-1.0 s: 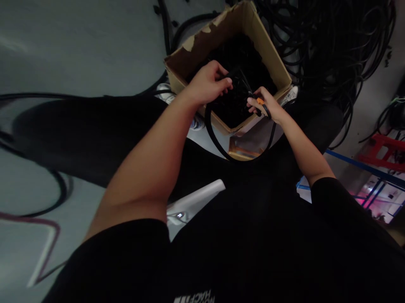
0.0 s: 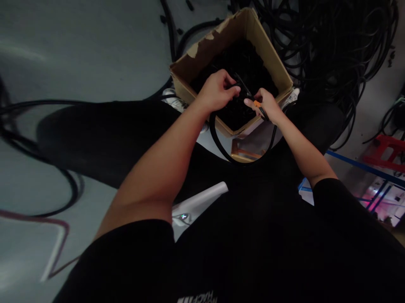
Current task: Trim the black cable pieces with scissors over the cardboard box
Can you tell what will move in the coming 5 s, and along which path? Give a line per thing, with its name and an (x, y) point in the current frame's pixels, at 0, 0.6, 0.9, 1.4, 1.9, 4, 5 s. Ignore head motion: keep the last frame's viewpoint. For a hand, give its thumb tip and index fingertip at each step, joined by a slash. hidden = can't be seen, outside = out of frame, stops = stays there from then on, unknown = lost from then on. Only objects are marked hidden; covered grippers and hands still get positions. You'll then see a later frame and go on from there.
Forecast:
black and orange scissors: (251, 98) (252, 99) (253, 96) (254, 95) (253, 96) (252, 103) (236, 100)
long black cable: (214, 136) (212, 136) (219, 133) (213, 134) (213, 136) (211, 135) (220, 130)
left hand: (248, 88)/(237, 87) (248, 87)/(231, 84) (245, 84)/(235, 84) (245, 81)/(229, 81) (252, 93)/(237, 94) (234, 97)/(233, 96) (239, 86)/(231, 87)
right hand: (232, 97)/(248, 98) (235, 99)/(249, 100) (235, 94)/(251, 94) (235, 94)/(250, 96) (239, 94)/(252, 98) (237, 105)/(254, 105) (226, 112)/(228, 95)

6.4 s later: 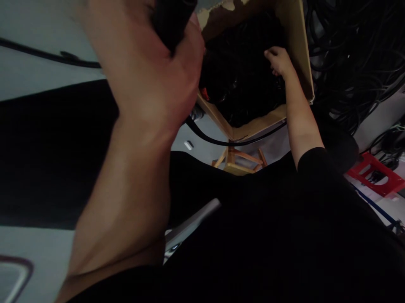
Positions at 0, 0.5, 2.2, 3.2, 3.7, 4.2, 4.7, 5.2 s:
black and orange scissors: (206, 92) (206, 92) hidden (281, 131) (295, 90) (311, 65) (280, 109) (271, 107)
long black cable: (196, 130) (197, 130) (204, 133) (243, 137) (237, 149) (230, 132) (199, 124) (202, 138)
left hand: outside/(187, 26) (181, 13)/(188, 33) (250, 21)/(228, 1) (279, 106)/(273, 95) (283, 122)/(266, 122) (281, 102)/(259, 94) (258, 68)/(238, 62) (257, 94)/(245, 87)
right hand: (255, 56)/(259, 56) (247, 89)/(243, 77) (261, 111)/(262, 108) (269, 128)/(272, 120) (263, 86)/(278, 86) (269, 49)/(284, 62) (257, 113)/(272, 111) (249, 108)/(266, 114)

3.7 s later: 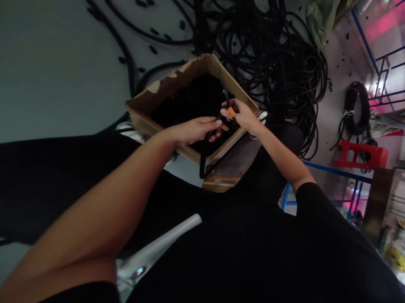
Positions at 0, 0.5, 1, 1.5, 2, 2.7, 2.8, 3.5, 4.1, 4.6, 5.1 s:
black and orange scissors: (228, 101) (229, 84) (227, 118) (219, 117) (218, 121) (220, 123) (219, 124) (215, 121) (218, 124) stops
long black cable: (203, 158) (196, 150) (167, 151) (171, 160) (169, 164) (173, 161) (177, 160) (174, 161) (171, 163) (170, 163) (183, 159)
left hand: (230, 124)/(222, 131) (223, 112)/(208, 114) (199, 98)/(186, 101) (207, 115)/(196, 114) (199, 119)/(199, 121) (201, 112)/(187, 113) (207, 113)/(192, 115) (207, 116)/(194, 118) (203, 122)/(197, 123) (203, 126)/(204, 123) (199, 115)/(201, 122)
right hand: (209, 108)/(223, 106) (203, 86)/(219, 91) (215, 129)/(228, 125) (204, 127)/(222, 127) (204, 128)/(224, 131) (205, 133)/(223, 132) (203, 133)/(221, 132) (201, 127)/(222, 129) (205, 133)/(225, 131) (208, 132)/(225, 129) (207, 135)/(222, 130)

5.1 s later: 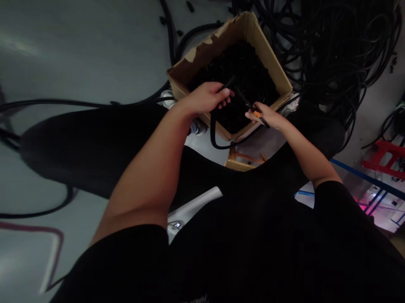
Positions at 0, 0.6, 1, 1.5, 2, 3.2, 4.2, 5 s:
long black cable: (213, 135) (205, 136) (202, 136) (200, 136) (209, 136) (195, 135) (199, 132) (206, 136)
left hand: (231, 92)/(231, 99) (240, 97)/(230, 96) (235, 99)/(229, 100) (239, 101)/(228, 101) (244, 94)/(231, 98) (232, 103)/(232, 110) (233, 91)/(227, 98) (247, 100)/(238, 97)
right hand: (236, 114)/(250, 112) (231, 107)/(248, 111) (232, 110)/(251, 111) (241, 116)/(256, 114) (232, 115)/(250, 115) (241, 114)/(256, 113) (242, 117)/(255, 114) (231, 112)/(248, 111)

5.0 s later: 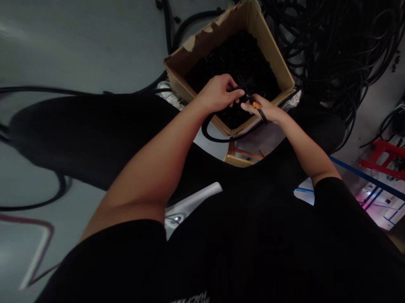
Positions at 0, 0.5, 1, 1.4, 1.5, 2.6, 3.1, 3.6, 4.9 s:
black and orange scissors: (251, 99) (252, 99) (254, 102) (259, 85) (264, 80) (253, 97) (252, 96) (253, 95) (256, 103)
long black cable: (205, 130) (201, 130) (197, 127) (215, 134) (215, 129) (206, 129) (207, 130) (204, 130) (203, 128)
left hand: (248, 94)/(239, 91) (238, 92)/(232, 91) (239, 93)/(229, 97) (254, 108)/(242, 98) (252, 104)/(241, 93) (240, 96)/(234, 92) (238, 97)/(238, 91) (242, 91)/(233, 89) (244, 99)/(230, 100)
right hand: (231, 107)/(248, 106) (233, 104)/(253, 107) (245, 112)/(259, 106) (233, 85)/(252, 89) (239, 75)/(255, 84) (233, 103)/(250, 107) (230, 107)/(251, 107) (232, 99)/(253, 104) (236, 112)/(253, 107)

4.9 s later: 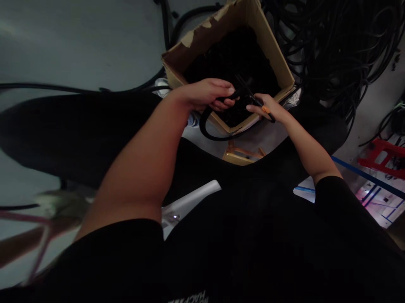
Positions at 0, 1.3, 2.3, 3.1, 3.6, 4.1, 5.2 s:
black and orange scissors: (256, 100) (250, 100) (253, 96) (256, 96) (253, 97) (255, 94) (255, 90)
long black cable: (202, 125) (208, 124) (209, 123) (209, 122) (215, 121) (212, 122) (210, 120)
left hand: (244, 97)/(230, 98) (251, 87)/(233, 84) (244, 83)/(233, 87) (244, 82)/(228, 81) (246, 84)/(228, 82) (242, 86)/(231, 85) (236, 89)/(238, 85)
right hand: (236, 109)/(253, 105) (233, 104)/(249, 107) (233, 98)/(254, 101) (233, 101)/(251, 104) (234, 101)/(254, 103) (234, 95)/(252, 101) (233, 91)/(254, 99)

